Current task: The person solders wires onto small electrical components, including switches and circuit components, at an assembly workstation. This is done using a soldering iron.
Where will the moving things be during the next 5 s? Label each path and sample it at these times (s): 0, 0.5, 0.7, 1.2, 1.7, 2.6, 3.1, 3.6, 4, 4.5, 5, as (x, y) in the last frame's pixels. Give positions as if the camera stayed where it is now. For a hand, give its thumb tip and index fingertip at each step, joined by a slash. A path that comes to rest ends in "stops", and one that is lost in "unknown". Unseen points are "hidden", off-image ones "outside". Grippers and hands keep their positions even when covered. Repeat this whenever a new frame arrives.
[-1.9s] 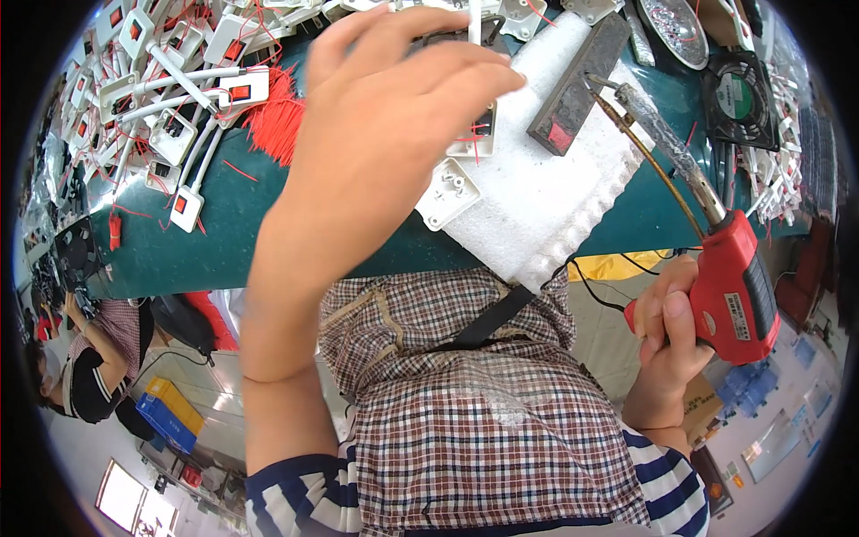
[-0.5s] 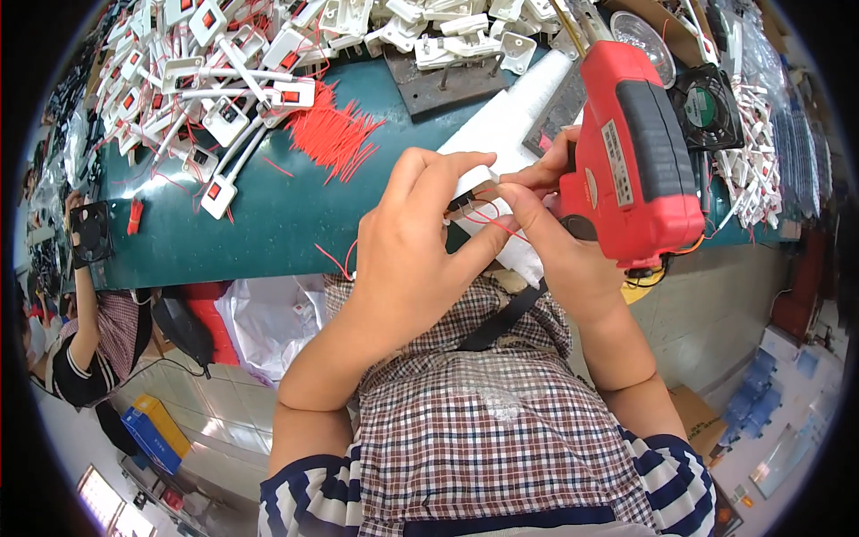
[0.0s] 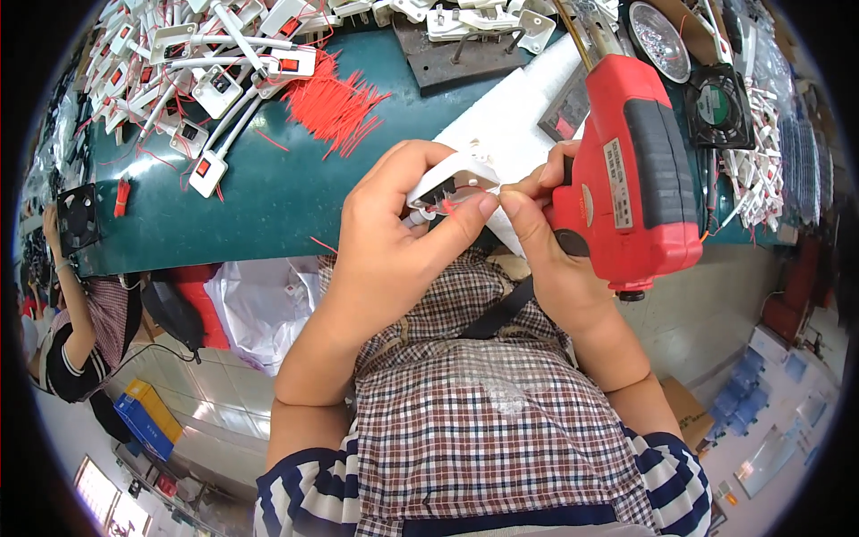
red soldering gun: (631, 141) (604, 136) (628, 143) (655, 133) (613, 128) (625, 298) (617, 292) (628, 295) (619, 293) (698, 283) (668, 178)
white switch housing with stem: (452, 184) (426, 176) (440, 178) (420, 184) (413, 188) (444, 156) (455, 152) (459, 149) (460, 150) (455, 149) (452, 153)
left hand: (483, 204)/(464, 168) (452, 209)/(435, 146) (457, 213)/(446, 154) (465, 193)/(436, 172) (461, 188)/(440, 156) (457, 162)/(438, 141) stops
right hand: (495, 211)/(525, 173) (478, 204)/(517, 157) (481, 202)/(519, 156) (509, 179)/(549, 142) (493, 187)/(520, 159) (569, 344)/(576, 319) (562, 342)/(570, 322) (564, 344)/(575, 327) (559, 346)/(570, 328) (587, 320)/(616, 304) (480, 214)/(518, 158)

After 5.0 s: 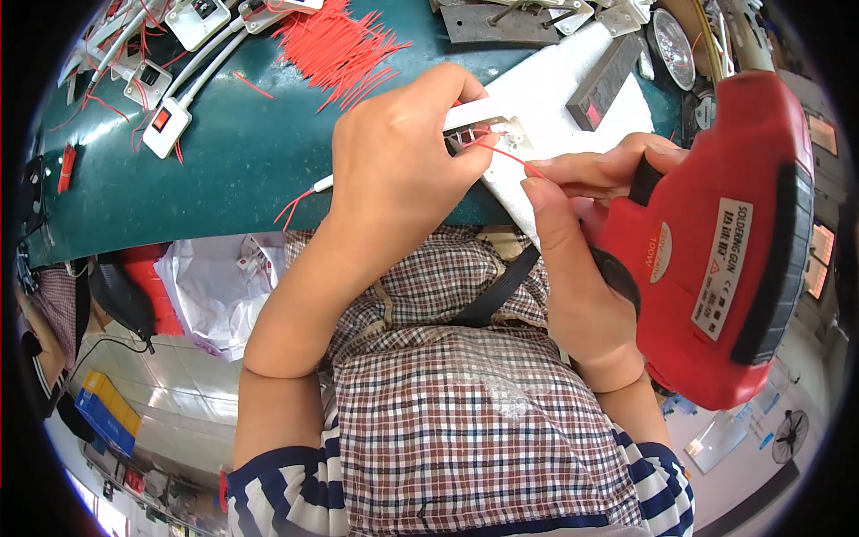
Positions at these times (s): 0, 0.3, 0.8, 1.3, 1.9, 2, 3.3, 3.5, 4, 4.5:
red soldering gun: (732, 201) (732, 201) (630, 129) (663, 157) (650, 275) (647, 274) (629, 279) (630, 279) (670, 285) (639, 280)
white switch housing with stem: (470, 121) (467, 120) (458, 101) (444, 126) (462, 128) (462, 129) (468, 136) stops
left hand: (480, 136)/(465, 109) (477, 137)/(463, 110) (452, 131)/(490, 116) (481, 157)/(478, 154) (488, 159)/(485, 160) (488, 159)/(484, 159) (491, 165)/(493, 155) stops
right hand: (523, 196)/(596, 146) (529, 190)/(597, 136) (530, 167)/(573, 133) (575, 194)/(592, 164) (614, 310)/(623, 287) (611, 307)/(620, 288) (610, 293)/(626, 287) (610, 292)/(625, 287) (624, 295)/(636, 283) (612, 301)/(621, 279)

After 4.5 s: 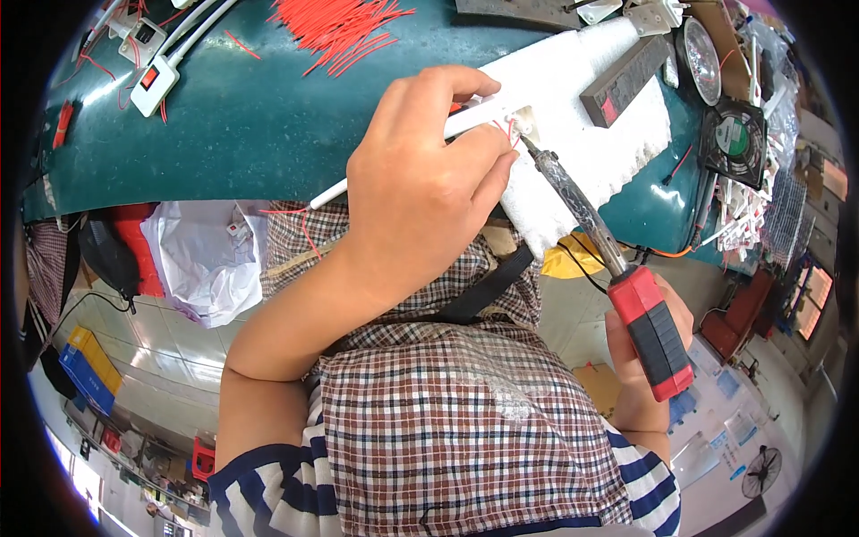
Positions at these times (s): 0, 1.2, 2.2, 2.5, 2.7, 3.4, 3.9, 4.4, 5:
red soldering gun: (638, 298) (751, 85) (708, 32) (680, 96) (597, 78) (570, 72) (690, 191) (695, 179) (700, 179)
white switch housing with stem: (471, 115) (465, 121) (486, 129) (358, 107) (186, 174) hidden hidden hidden hidden
white square plug base: (518, 128) (512, 136) (515, 142) (430, 101) (232, 145) hidden hidden hidden hidden
white square plug base: hidden hidden (643, 15) (559, 132) (515, 131) (501, 132) stops
left hand: (495, 153)/(495, 141) (491, 161)/(488, 149) (507, 155)/(512, 89) (453, 136)/(415, 49) (247, 170)/(216, 111) (176, 82)/(165, 83) outside outside unknown
right hand: (605, 316)/(619, 293) (664, 77)/(715, 69) (654, 19)/(724, 35) (572, 135)/(659, 93) (532, 128)/(612, 89) (523, 123)/(594, 83) (581, 189)/(665, 173) (605, 184)/(670, 173) (626, 183)/(648, 170)

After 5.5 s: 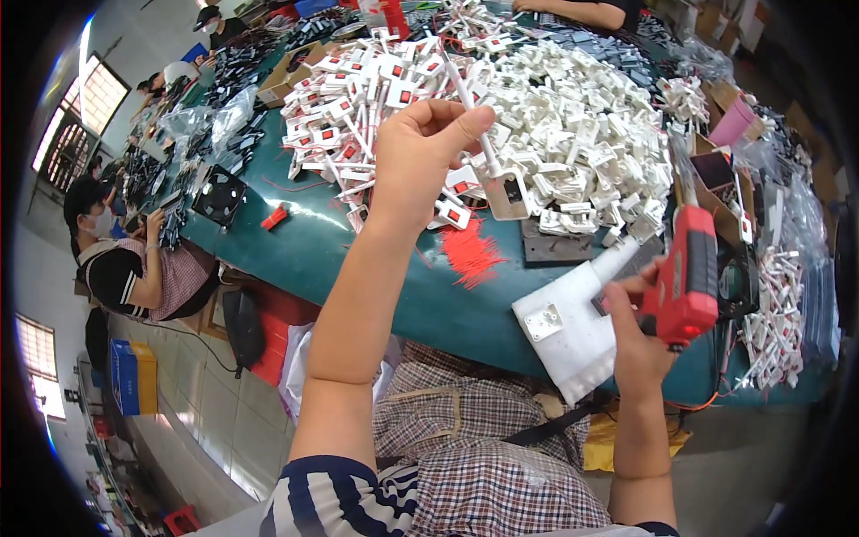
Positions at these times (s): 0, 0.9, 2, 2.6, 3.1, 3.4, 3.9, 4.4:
red soldering gun: (689, 255) (621, 221) (629, 295) (641, 276) (648, 277) (649, 266) (701, 304) (706, 351)
white switch housing with stem: (502, 191) (570, 244) (571, 283) stops
left hand: (488, 109)/(475, 118) (576, 185)/(552, 189) (580, 227)/(561, 227) (577, 232)/(550, 218) (579, 260)/(566, 252) (574, 297)/(573, 284) (571, 290)/(569, 284) (566, 296)/(568, 287)
right hand: (605, 294)/(641, 257) (585, 242)/(625, 223) (580, 299)/(606, 280) (578, 303)/(617, 282) (593, 301)/(614, 282) (587, 295)/(597, 282) (638, 321)/(662, 301) (652, 385)/(670, 359)

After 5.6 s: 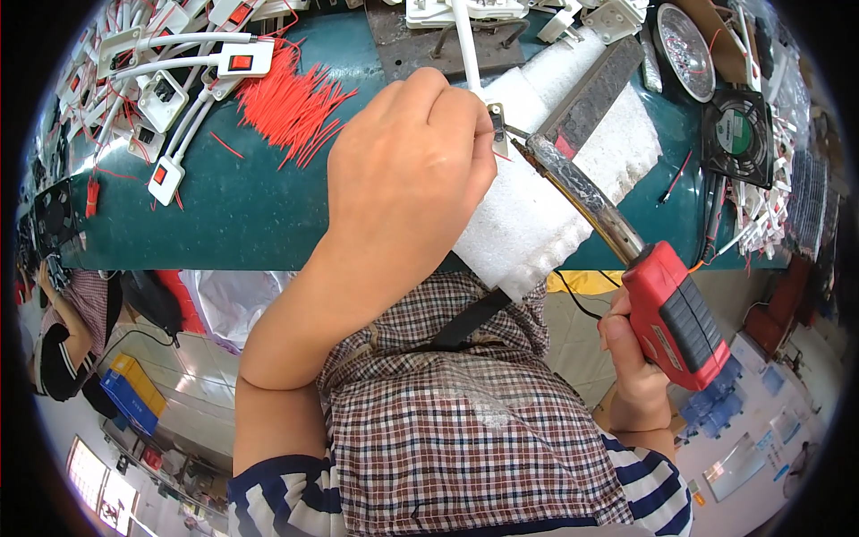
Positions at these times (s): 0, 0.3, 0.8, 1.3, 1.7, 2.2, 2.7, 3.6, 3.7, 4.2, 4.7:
red soldering gun: (664, 285) (660, 281) (669, 284) (660, 281) (694, 286) (700, 284) (699, 285) (665, 282) stops
short red wire: hidden hidden hidden hidden hidden hidden (338, 124) (487, 135) (486, 136) (492, 134) (492, 134)
right hand: (603, 320)/(617, 299) (596, 321)/(612, 292) (601, 325)/(615, 295) (594, 323)/(610, 291) (622, 314)/(639, 298) (635, 312)/(647, 296) (631, 315)/(644, 299) (606, 322)/(632, 271) (604, 322)/(629, 273) (603, 321)/(629, 271) (605, 320)/(625, 283)

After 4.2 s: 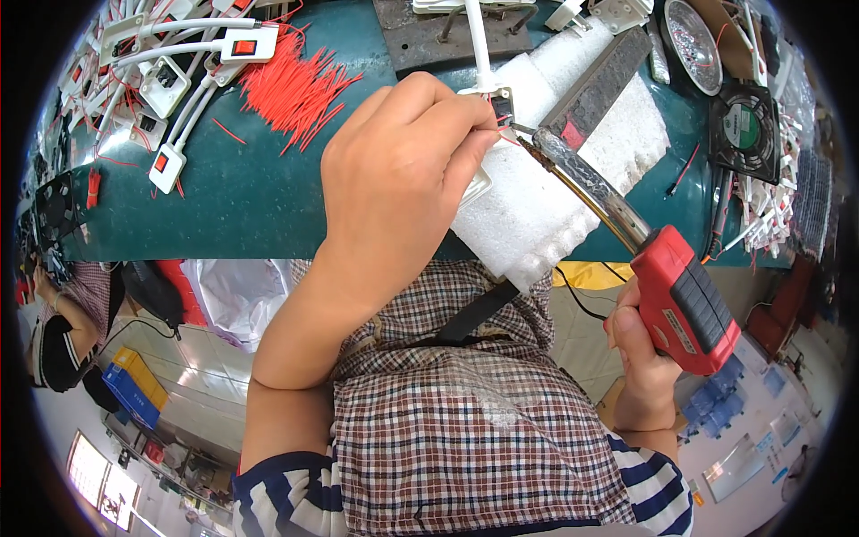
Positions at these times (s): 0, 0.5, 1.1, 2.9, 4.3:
red soldering gun: (674, 271) (676, 273) (711, 277) (716, 162) (665, 152)
white switch housing with stem: (495, 110) (495, 110) (495, 110) (468, 163) (411, 153)
short red wire: (501, 119) (501, 119) (500, 120) (499, 188) (409, 136)
left hand: (483, 142)/(478, 127) (476, 134)/(476, 118) (477, 135)/(477, 120) (503, 205)/(482, 147) (439, 179)/(410, 152)
right hand: (612, 313)/(637, 262) (614, 312)/(634, 275) (645, 308)/(653, 294) (540, 195)/(611, 143) (529, 198)/(579, 150)

